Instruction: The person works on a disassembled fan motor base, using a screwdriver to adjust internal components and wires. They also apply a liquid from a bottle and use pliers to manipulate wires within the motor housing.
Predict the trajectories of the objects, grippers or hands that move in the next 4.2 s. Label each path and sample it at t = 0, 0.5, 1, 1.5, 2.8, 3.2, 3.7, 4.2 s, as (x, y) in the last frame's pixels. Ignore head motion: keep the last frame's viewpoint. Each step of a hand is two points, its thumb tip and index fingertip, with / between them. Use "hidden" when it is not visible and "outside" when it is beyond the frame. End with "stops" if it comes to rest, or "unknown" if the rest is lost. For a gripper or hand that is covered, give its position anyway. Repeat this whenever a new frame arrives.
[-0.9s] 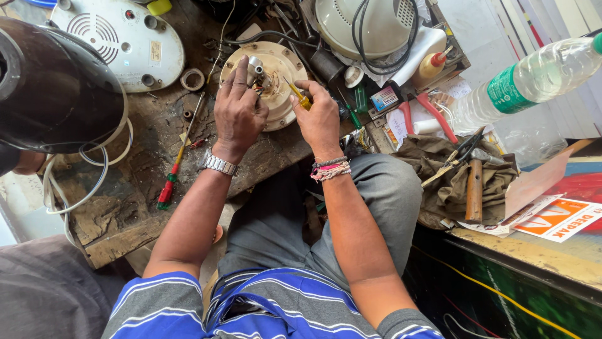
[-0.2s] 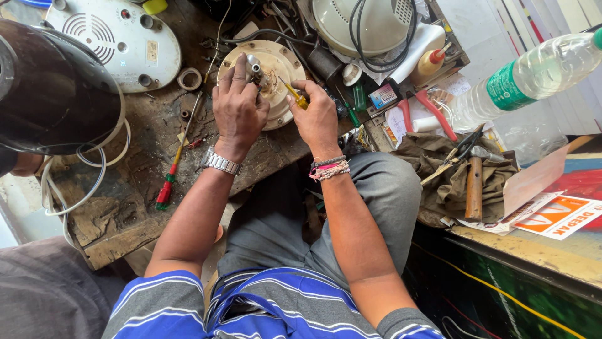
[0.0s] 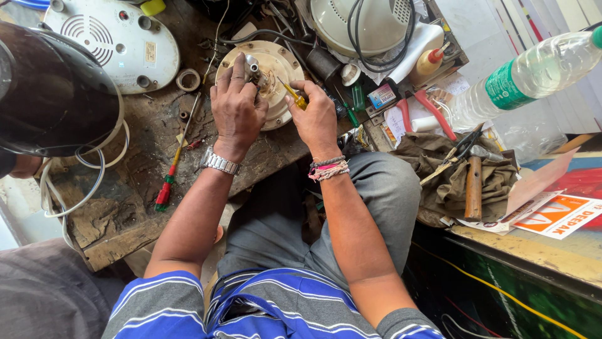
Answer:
right hand: (286, 97)/(295, 84) (285, 100)/(293, 90) (284, 101)/(292, 91) (284, 104)/(293, 94) (290, 108)/(298, 99) (288, 103)/(296, 98) (286, 101)/(295, 98) (289, 109)/(302, 103)

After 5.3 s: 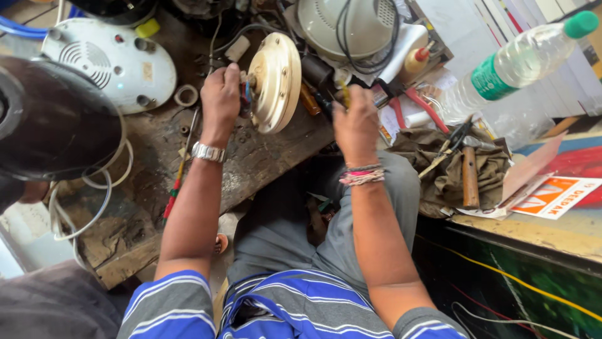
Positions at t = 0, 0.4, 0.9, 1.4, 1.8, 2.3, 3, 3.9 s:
cream round fan motor: (273, 83) (268, 76) (271, 75) (270, 74) (270, 74) (267, 66) (260, 58) (255, 62)
yellow-handled screwdriver: (345, 94) (342, 83) (337, 65) (298, 69) (283, 68) (269, 87) (264, 105) (268, 121)
green-handled screwdriver: (341, 106) (340, 103) (317, 69) (279, 73) (268, 70) (257, 76) (258, 91) (258, 103)
left hand: (232, 63)/(240, 82) (228, 56)/(238, 81) (233, 54)/(240, 83) (233, 54)/(239, 83) (234, 54)/(239, 81) (228, 57)/(239, 76) (223, 60)/(236, 58) (247, 79)/(234, 69)
right hand: (332, 103)/(343, 93) (343, 116)/(349, 107) (320, 66)/(328, 62) (282, 70)/(290, 65) (270, 70)/(282, 66) (255, 83)/(267, 77) (259, 106)/(266, 93) (260, 119)/(266, 110)

